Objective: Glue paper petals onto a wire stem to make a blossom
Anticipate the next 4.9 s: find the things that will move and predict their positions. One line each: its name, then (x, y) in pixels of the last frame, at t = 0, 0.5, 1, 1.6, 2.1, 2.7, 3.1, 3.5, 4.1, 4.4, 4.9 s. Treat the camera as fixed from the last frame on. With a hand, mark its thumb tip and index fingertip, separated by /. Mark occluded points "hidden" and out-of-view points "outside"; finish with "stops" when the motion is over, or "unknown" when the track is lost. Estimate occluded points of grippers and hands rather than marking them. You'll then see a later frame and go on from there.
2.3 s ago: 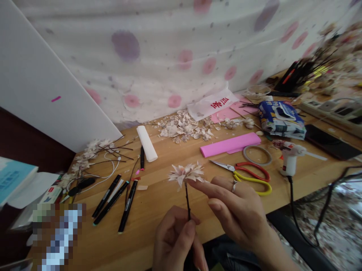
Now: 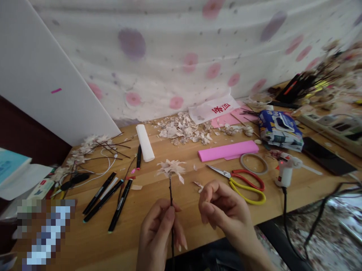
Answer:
pale pink paper blossom on wire stem: (170, 176) (177, 180) (149, 181) (143, 195) (138, 192) (146, 188) (167, 180) (171, 180) (171, 182) (173, 180) (171, 177)
left hand: (172, 204)/(177, 213) (181, 210)/(188, 221) (170, 209)/(175, 210) (171, 208)/(175, 220) (170, 208)/(175, 219) (179, 216)/(178, 226) (187, 208)/(186, 221) (191, 209)/(188, 225) (197, 210)/(191, 225) (196, 210)/(193, 225) (190, 203)/(188, 219)
right hand: (199, 201)/(204, 206) (204, 206)/(208, 210) (191, 208)/(182, 218) (181, 213)/(169, 219) (182, 210)/(171, 210) (184, 222)/(179, 216) (230, 194)/(224, 221) (197, 214)/(199, 210) (195, 216)/(201, 224) (202, 209)/(202, 216) (194, 209)/(189, 211)

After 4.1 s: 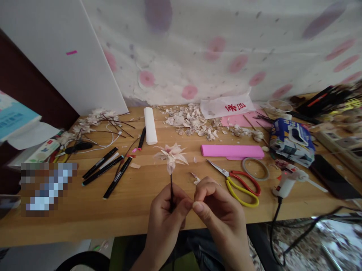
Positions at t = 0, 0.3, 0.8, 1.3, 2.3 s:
left hand: (192, 194)/(183, 207) (192, 193)/(185, 207) (187, 186)/(181, 201) (186, 186)/(181, 202) (189, 186)/(185, 200)
right hand: (190, 198)/(194, 207) (198, 194)/(196, 200) (189, 193)/(184, 193) (193, 192)/(188, 199) (193, 192)/(189, 193)

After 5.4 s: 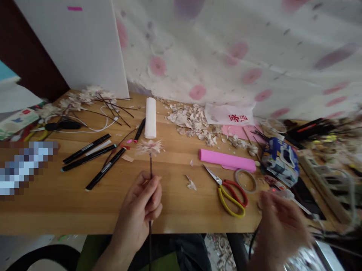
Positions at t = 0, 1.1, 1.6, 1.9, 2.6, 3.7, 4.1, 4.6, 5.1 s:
pale pink paper blossom on wire stem: (150, 154) (174, 168) (180, 163) (186, 168) (196, 179) (194, 181) (193, 175) (189, 188) (182, 196)
small pale paper petal: (188, 179) (196, 190) (198, 188) (206, 178) (208, 178) (221, 184) hidden hidden hidden
left hand: (164, 177)/(156, 185) (177, 192)/(177, 196) (187, 195)/(182, 196) (182, 207)/(189, 217) (192, 219)/(200, 236) (181, 210)/(196, 236) (180, 207)/(196, 225) (178, 214)/(190, 231) (173, 219)/(180, 230)
right hand: (245, 186)/(246, 187) (205, 178)/(202, 182) (202, 188)/(204, 189) (207, 181)/(215, 183) (205, 178)/(211, 185) (214, 181)/(233, 184) (199, 191)/(198, 199) (206, 213)/(205, 233) (198, 214)/(213, 241)

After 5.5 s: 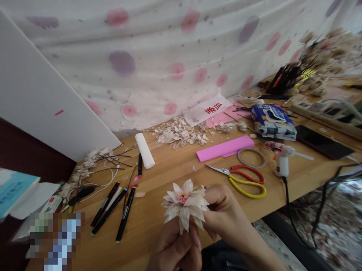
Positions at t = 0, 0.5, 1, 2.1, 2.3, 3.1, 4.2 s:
pale pink paper blossom on wire stem: (185, 205) (180, 184) (177, 183) (160, 181) (156, 182) (157, 175) (150, 180)
left hand: (187, 232)/(196, 244) (180, 217)/(185, 228) (178, 213)/(185, 217) (163, 211)/(159, 219) (162, 208)/(156, 218) (163, 202)/(157, 210) (157, 205)/(148, 210)
right hand: (177, 214)/(205, 236) (173, 196)/(181, 211) (174, 183)/(181, 208) (206, 168)/(209, 178) (215, 162)/(227, 188) (264, 167)/(281, 159) (202, 189)/(201, 191)

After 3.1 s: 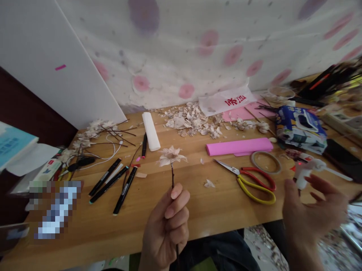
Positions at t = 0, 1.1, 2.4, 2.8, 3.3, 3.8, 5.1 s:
pale pink paper blossom on wire stem: (171, 163) (160, 166) (183, 178) (185, 175) (184, 175) (185, 178) (197, 179)
left hand: (175, 194)/(168, 202) (166, 195)/(156, 199) (185, 217)/(185, 224) (182, 208)/(187, 221) (179, 208)/(185, 218) (181, 209)/(185, 219) (193, 206)/(201, 217)
right hand: (286, 176)/(308, 172) (207, 183)/(206, 185) (196, 177)/(190, 178) (199, 174)/(189, 179) (196, 173)/(191, 176) (197, 171)/(188, 172) (194, 183)/(210, 200)

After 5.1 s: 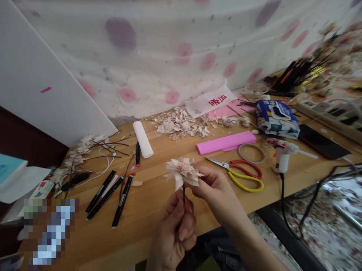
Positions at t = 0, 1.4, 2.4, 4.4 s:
pale pink paper blossom on wire stem: (183, 176) (179, 178) (178, 174) (171, 182)
left hand: (181, 201)/(188, 210) (182, 207)/(187, 216) (178, 207)/(180, 213) (155, 211)/(170, 238)
right hand: (177, 180)/(195, 193) (177, 180)/(190, 198) (174, 174)/(186, 193) (159, 209)/(153, 214)

